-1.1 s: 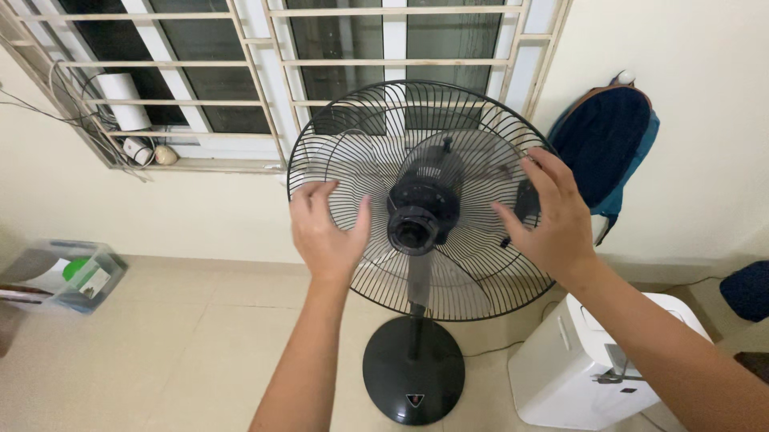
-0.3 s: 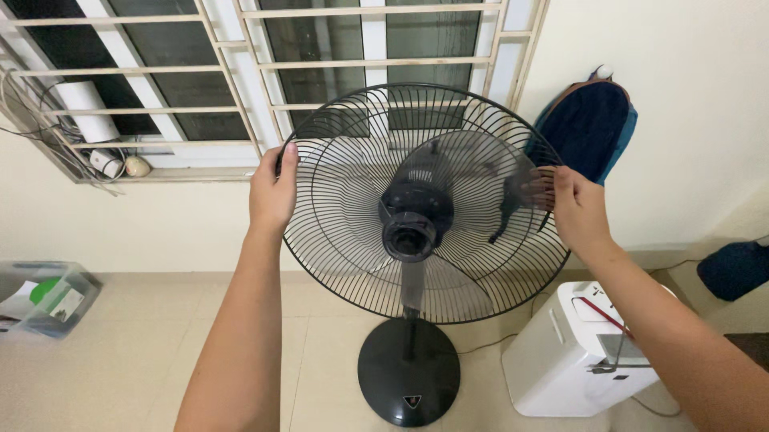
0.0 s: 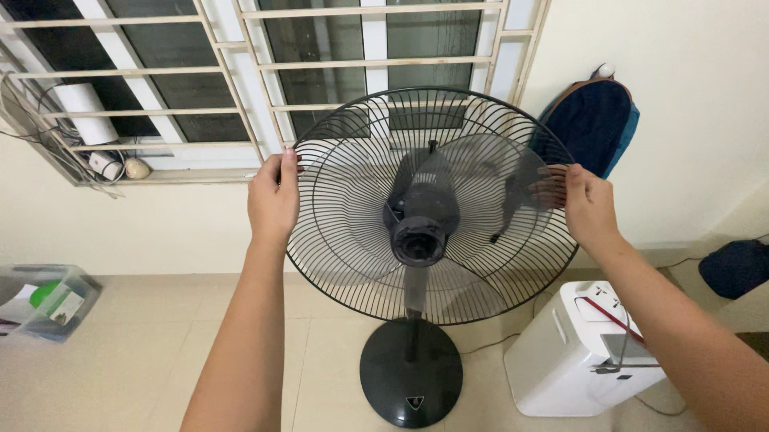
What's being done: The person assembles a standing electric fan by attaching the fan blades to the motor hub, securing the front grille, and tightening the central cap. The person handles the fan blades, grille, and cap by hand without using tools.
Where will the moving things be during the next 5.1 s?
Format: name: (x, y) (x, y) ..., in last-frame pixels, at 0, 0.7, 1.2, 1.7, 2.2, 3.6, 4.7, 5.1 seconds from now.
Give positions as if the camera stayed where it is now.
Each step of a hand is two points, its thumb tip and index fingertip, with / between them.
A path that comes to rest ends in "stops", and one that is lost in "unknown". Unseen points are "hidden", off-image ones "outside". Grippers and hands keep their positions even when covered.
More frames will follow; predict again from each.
black standing fan: (422, 220) (421, 224) (422, 225) (420, 221) (417, 221) (484, 246) hidden hidden
left hand: (289, 151)/(297, 163) (291, 162)/(294, 174) (292, 169)/(297, 175) (275, 178)/(298, 184) (254, 182)/(292, 185) (648, 284)/(627, 234) outside outside
right hand: (574, 165)/(542, 175) (576, 153)/(544, 169) (589, 155)/(543, 172) (621, 179)/(558, 184) (635, 188)/(567, 186) outside outside outside

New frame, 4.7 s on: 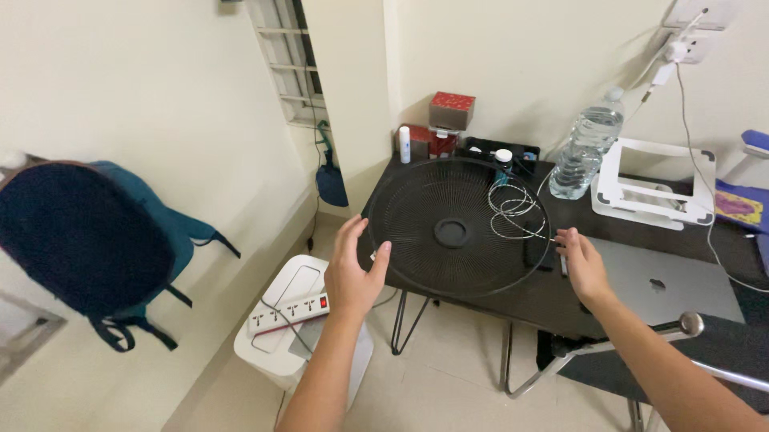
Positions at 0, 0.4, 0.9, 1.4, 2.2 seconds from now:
left hand: (386, 245)/(363, 221) (401, 223)/(383, 203) (416, 220)/(398, 204) (419, 241)/(404, 219) (398, 259)/(392, 248)
right hand: (573, 230)/(559, 232) (552, 244)/(576, 243) (560, 249)/(597, 255) (551, 264)/(584, 275) (535, 274)/(532, 270)

